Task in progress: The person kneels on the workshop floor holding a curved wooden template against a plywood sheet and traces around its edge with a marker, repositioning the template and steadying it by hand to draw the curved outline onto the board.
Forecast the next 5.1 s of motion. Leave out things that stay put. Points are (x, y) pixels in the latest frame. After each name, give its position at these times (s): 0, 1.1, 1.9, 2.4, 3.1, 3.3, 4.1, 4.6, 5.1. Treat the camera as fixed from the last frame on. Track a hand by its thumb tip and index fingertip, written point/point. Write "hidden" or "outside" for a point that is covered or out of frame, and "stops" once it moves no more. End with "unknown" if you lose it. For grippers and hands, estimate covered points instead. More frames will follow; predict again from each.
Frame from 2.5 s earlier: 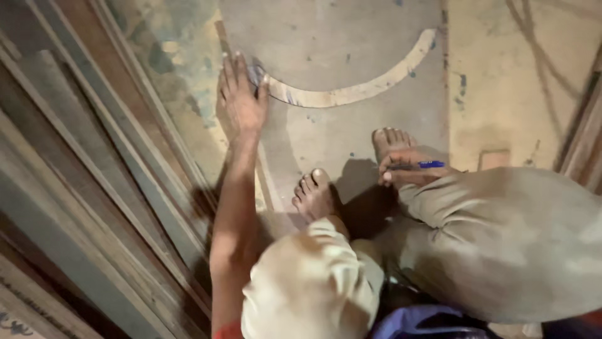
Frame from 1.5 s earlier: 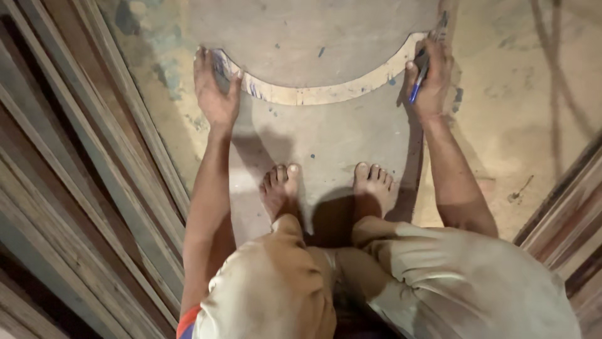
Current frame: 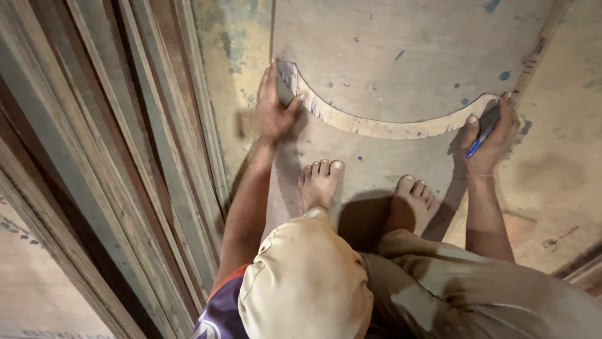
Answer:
curved wooden template: (384, 130) (367, 130) (383, 130) (378, 129) (367, 128) (368, 128) (387, 130) (373, 130) (378, 130)
left hand: (304, 96)/(272, 63) (300, 98)/(281, 69) (303, 96)/(286, 69) (301, 99)/(285, 68) (314, 114)/(316, 96) (355, 142)/(341, 114) (374, 162)/(368, 124) (361, 154)/(365, 128) (285, 87)/(269, 63)

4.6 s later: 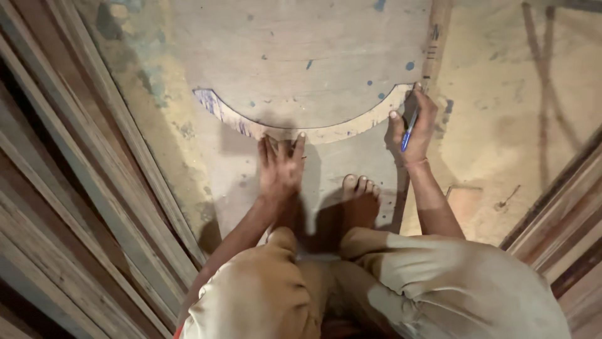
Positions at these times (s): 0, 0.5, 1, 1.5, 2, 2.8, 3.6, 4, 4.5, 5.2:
curved wooden template: (309, 136) (312, 135) (305, 135) (311, 134) (308, 134) (309, 139) (309, 137) (309, 137) (295, 134) (305, 136)
blue marker pen: (410, 129) (409, 128) (410, 128) (401, 133) (399, 131) (231, 65) (241, 87) (244, 89) (305, 127) (399, 89)
left hand: (303, 161)/(299, 135) (216, 111)/(192, 90) (215, 109)/(194, 90) (217, 114)/(192, 94) (332, 168)/(322, 136) (331, 164)/(325, 134) (331, 164)/(324, 148) (331, 167)/(325, 158) (330, 177)/(330, 171) (315, 172)/(321, 136)
right hand: (394, 113)/(417, 91) (394, 109)/(415, 88) (393, 111)/(415, 89) (389, 115)/(405, 94) (384, 116)/(401, 97) (213, 80)/(211, 77) (224, 89)/(219, 85) (226, 91)/(220, 88) (297, 129)/(297, 127) (396, 98)/(396, 92)

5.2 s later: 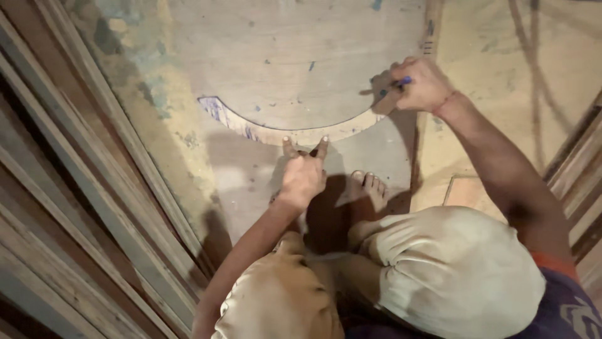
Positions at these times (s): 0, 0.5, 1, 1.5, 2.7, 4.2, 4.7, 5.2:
curved wooden template: (309, 137) (306, 136) (305, 136) (317, 135) (325, 134) (338, 131) (316, 134) (308, 132)
blue marker pen: (399, 84) (409, 70) (424, 68) (441, 99) (306, 183) hidden (412, 145) (403, 108)
left hand: (321, 172)/(324, 136) (318, 172)/(319, 135) (317, 172)/(318, 137) (296, 140)/(317, 136) (336, 131)/(325, 125) (339, 127)/(346, 124) (324, 121)/(338, 120) (247, 114)/(211, 82)
right hand: (397, 93)/(396, 87) (402, 79)/(397, 72) (404, 78)/(398, 73) (417, 87)/(420, 83) (303, 168)/(294, 156) (275, 142)/(264, 137) (392, 130)/(390, 127) (398, 93)/(415, 73)

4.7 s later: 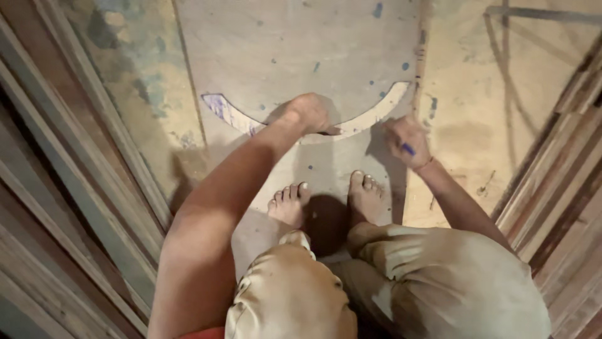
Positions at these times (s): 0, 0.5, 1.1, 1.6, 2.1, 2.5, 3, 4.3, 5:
curved wooden template: (310, 138) (306, 135) (313, 167) (324, 161) (316, 163) stops
blue marker pen: (404, 147) (396, 112) (396, 147) (399, 147) (399, 148) (398, 149) (399, 147) (397, 146) (395, 150)
left hand: (319, 125)/(332, 124) (245, 115)/(210, 82) (242, 159)/(208, 135) (243, 154)/(209, 131) (245, 152)/(214, 131) (243, 154)/(214, 134) (242, 156)/(212, 137) (260, 159)/(249, 149) (317, 199)/(311, 162)
right hand: (385, 133)/(384, 130) (392, 98)/(408, 79) (388, 130)/(407, 113) (390, 130)/(407, 112) (392, 131)/(406, 113) (389, 132)/(406, 116) (389, 131)/(407, 113) (386, 131)/(407, 111) (384, 136)/(405, 116)

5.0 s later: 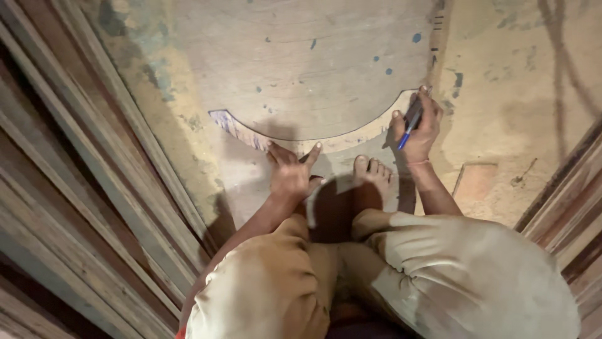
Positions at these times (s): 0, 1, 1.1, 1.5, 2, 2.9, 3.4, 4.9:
blue marker pen: (409, 131) (293, 102) (261, 95) (240, 96) (257, 106) (332, 139) (394, 117) (461, 93)
left hand: (324, 182)/(317, 144) (322, 171)/(336, 144) (318, 173)/(336, 147) (320, 167)/(340, 141) (331, 172)/(336, 141) (314, 179)/(328, 149) (326, 176)/(326, 144) (313, 182)/(319, 152)
right hand: (398, 115)/(421, 93) (268, 109)/(263, 102) (241, 106)/(235, 102) (226, 108)/(221, 106) (239, 110)/(236, 108) (329, 143)/(328, 140) (393, 127)/(394, 120) (434, 90)/(433, 86)

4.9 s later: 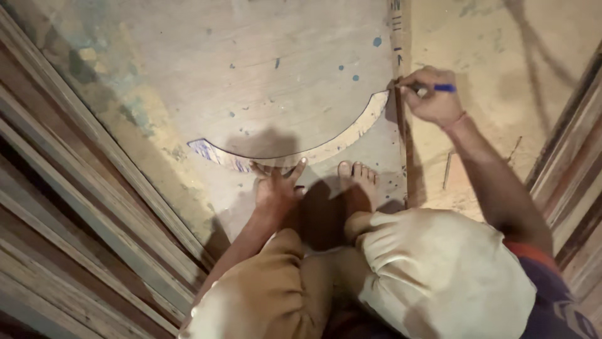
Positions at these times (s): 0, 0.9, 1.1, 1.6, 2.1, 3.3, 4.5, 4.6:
curved wooden template: (301, 159) (304, 162) (306, 161) (310, 158) (314, 156) (343, 145) (308, 145) (308, 148)
blue marker pen: (431, 87) (388, 157) (366, 175) (317, 199) (334, 198) (228, 173) (355, 187) (374, 168)
left hand: (303, 192)/(303, 162) (299, 147)/(325, 152) (306, 147)/(324, 152) (304, 146)/(325, 147) (315, 152)/(322, 142) (348, 145)/(326, 133) (296, 156)/(318, 142) (317, 171)/(335, 158)
right hand: (404, 87)/(403, 83) (375, 138)/(375, 135) (357, 161)/(357, 156) (316, 183)/(308, 172) (324, 185)/(309, 173) (219, 156)/(204, 146) (338, 176)/(333, 170) (362, 146)/(364, 137)

